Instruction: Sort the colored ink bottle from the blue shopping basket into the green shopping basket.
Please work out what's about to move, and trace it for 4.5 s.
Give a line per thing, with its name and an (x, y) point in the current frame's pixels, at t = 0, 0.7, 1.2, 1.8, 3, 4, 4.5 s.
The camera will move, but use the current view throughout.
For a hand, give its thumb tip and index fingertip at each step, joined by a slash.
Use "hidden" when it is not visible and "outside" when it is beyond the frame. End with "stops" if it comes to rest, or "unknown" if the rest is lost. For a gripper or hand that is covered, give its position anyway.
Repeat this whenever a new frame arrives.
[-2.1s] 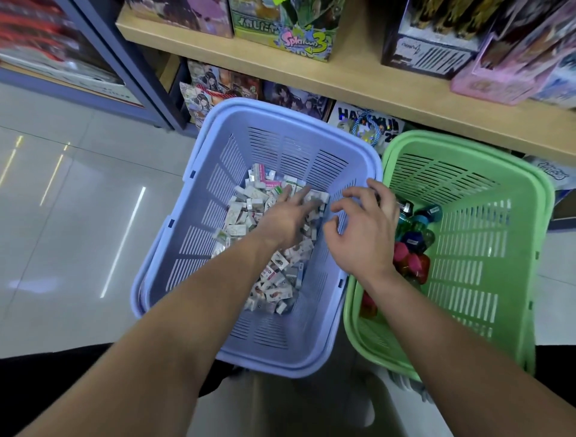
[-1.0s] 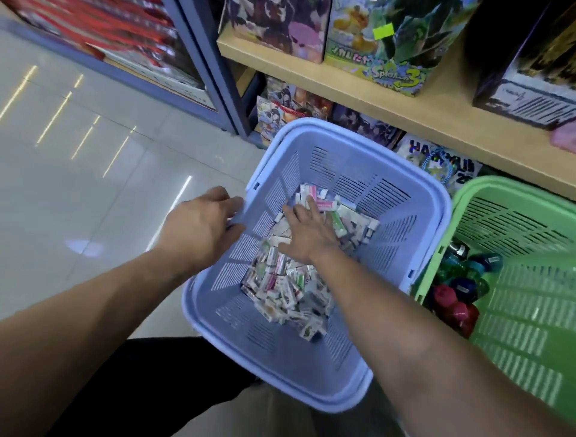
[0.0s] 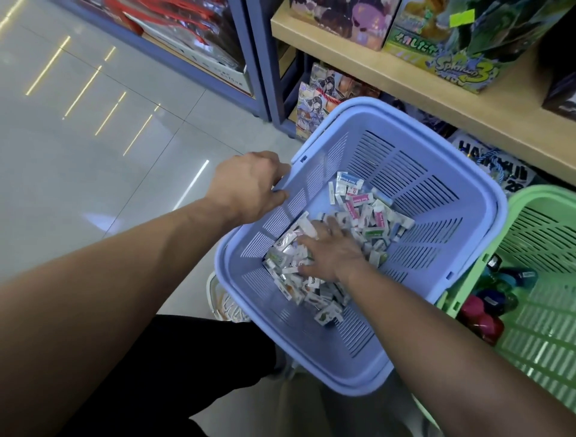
blue shopping basket: (358, 243) (369, 237) (369, 236) (368, 234) (362, 233) stops
left hand: (288, 189)/(272, 184) (290, 185)/(276, 178) (290, 186)/(277, 180) (290, 187)/(275, 181) (470, 252)/(466, 226) (494, 292)/(487, 270) (486, 287)/(475, 255)
right hand: (299, 268)/(300, 238) (308, 266)/(296, 234) (315, 294)/(295, 258) (336, 283)/(297, 241) (520, 272)/(528, 263) (507, 273)/(512, 274) (507, 271)/(506, 262)

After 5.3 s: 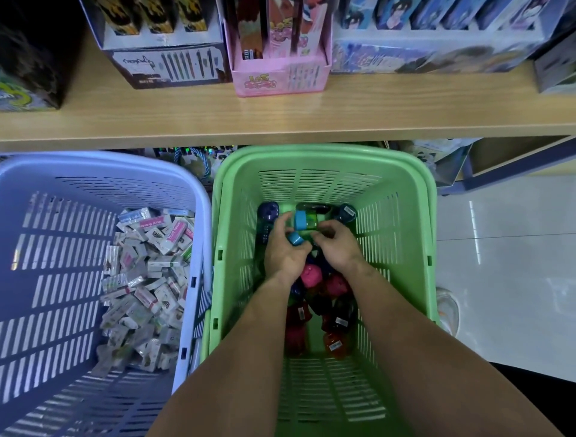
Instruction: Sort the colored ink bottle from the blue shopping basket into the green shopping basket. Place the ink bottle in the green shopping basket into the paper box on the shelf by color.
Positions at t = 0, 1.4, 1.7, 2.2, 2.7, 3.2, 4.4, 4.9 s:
green bottle with turquoise cap: hidden (307, 222) (137, 172) hidden hidden hidden hidden hidden
green bottle with turquoise cap: (305, 220) (275, 180) outside hidden hidden hidden hidden hidden
green bottle with turquoise cap: (296, 239) (222, 211) hidden hidden hidden hidden hidden hidden
left hand: (307, 244)/(294, 215) (282, 200)/(261, 158) unknown
right hand: (313, 232)/(316, 227) (309, 213)/(316, 196) (122, 195)/(91, 72) unknown

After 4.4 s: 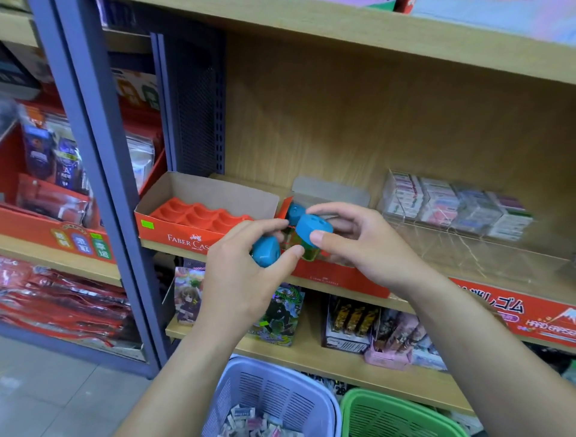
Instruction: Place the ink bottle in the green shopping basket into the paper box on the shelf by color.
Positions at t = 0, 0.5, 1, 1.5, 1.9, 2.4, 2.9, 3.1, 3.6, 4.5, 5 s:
green bottle with turquoise cap: (311, 232) (326, 216) (318, 220) stops
green bottle with turquoise cap: (265, 250) (257, 247) (269, 238) (297, 231) (347, 223) (344, 226) (346, 228) stops
left hand: (299, 250)/(290, 224) (277, 251)/(270, 223) (285, 250)/(278, 213) (298, 251)/(285, 207) (291, 257)/(283, 227) (288, 255)/(283, 230) (312, 269)/(310, 247) (374, 381)/(368, 363) outside outside outside
right hand: (311, 235)/(305, 213) (322, 224)/(327, 203) (321, 212)/(317, 201) (308, 229)/(304, 216) (344, 231)/(350, 211) (340, 229)/(342, 211) (345, 226)/(353, 209) (407, 346)/(405, 331) outside outside outside

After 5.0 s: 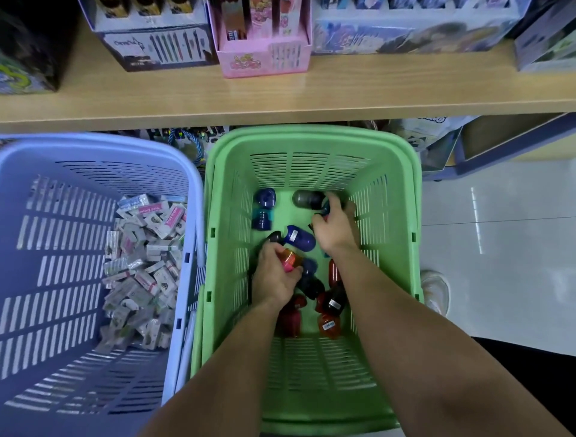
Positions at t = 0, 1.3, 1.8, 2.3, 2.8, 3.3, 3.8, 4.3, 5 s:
purple-blue bottle: hidden hidden (315, 275) (315, 275) (308, 265) (303, 208) hidden hidden hidden
dark teal bottle with navy cap: (328, 205) (323, 223) (308, 237) (296, 238) (276, 245) (260, 204) hidden hidden hidden
orange bottle with pink cap: hidden (316, 247) (313, 258) (320, 260) (317, 251) (313, 237) (54, 241) hidden hidden
orange bottle with pink cap: (288, 260) (289, 243) (287, 248) (293, 270) (281, 267) (262, 263) outside hidden hidden
left hand: (301, 269)/(286, 252) (305, 249)/(291, 227) (290, 237)/(294, 235) (300, 236)/(286, 241) (287, 238)/(275, 238) (280, 203)/(276, 190) unknown
right hand: (313, 213)/(322, 188) (320, 229)/(324, 212) (313, 233)/(304, 224) (319, 239)/(315, 240) (306, 270)/(316, 255) (308, 202)/(317, 194) outside unknown

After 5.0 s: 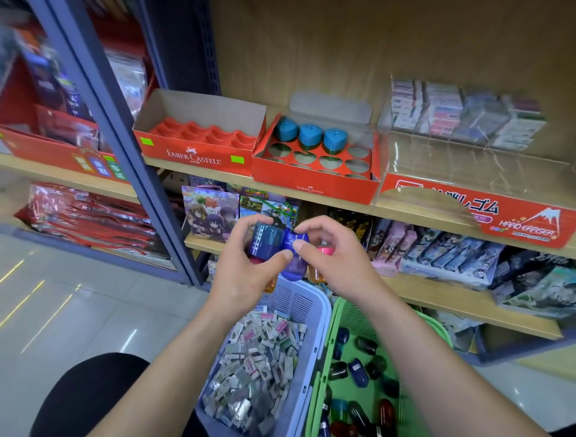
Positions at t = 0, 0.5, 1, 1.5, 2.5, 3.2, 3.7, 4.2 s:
purple-blue bottle: (294, 252) (221, 131) (166, 104) (169, 110) stops
dark teal bottle with navy cap: (265, 241) (190, 165) (140, 147) (157, 145) (242, 148) (244, 152) (248, 148) (260, 146)
orange bottle with pink cap: (321, 261) (271, 139) (193, 103) (209, 112) (311, 123) (286, 142) stops
orange bottle with pink cap: (267, 280) (179, 189) (133, 181) (147, 179) (223, 172) (224, 175) (220, 171) (228, 168)
left hand: (289, 252)/(274, 223) (207, 168)/(176, 118) (141, 148)/(115, 126) (155, 148)/(131, 118) (247, 155)/(232, 115) (248, 159)/(232, 121) (247, 155)/(227, 127) (252, 156)/(241, 118)
right hand: (294, 242)/(293, 231) (231, 130)/(230, 114) (169, 101)/(170, 88) (177, 80)/(182, 103) (310, 119)/(308, 99) (288, 148)/(275, 128) (284, 135)/(279, 129) (272, 122)/(266, 113)

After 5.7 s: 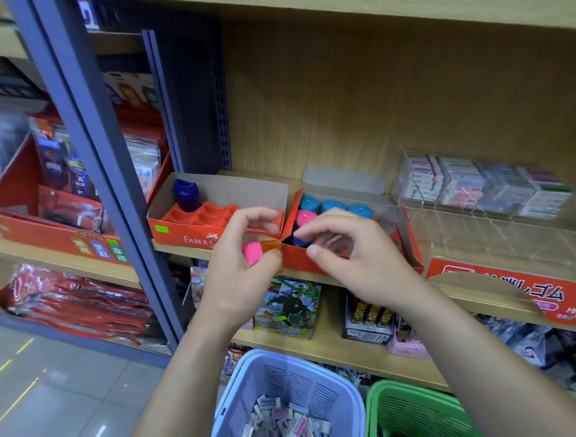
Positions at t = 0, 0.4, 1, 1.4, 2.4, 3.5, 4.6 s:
orange bottle with pink cap: (261, 251) (295, 234) (342, 211) (338, 226) (322, 224) hidden hidden
left hand: (274, 257)/(280, 221) (303, 268)/(286, 213) (300, 250)/(298, 230) (295, 252)/(295, 224) outside outside outside
right hand: (309, 248)/(295, 236) (300, 254)/(299, 218) (340, 223)/(345, 191) (327, 237)/(344, 217) outside outside outside

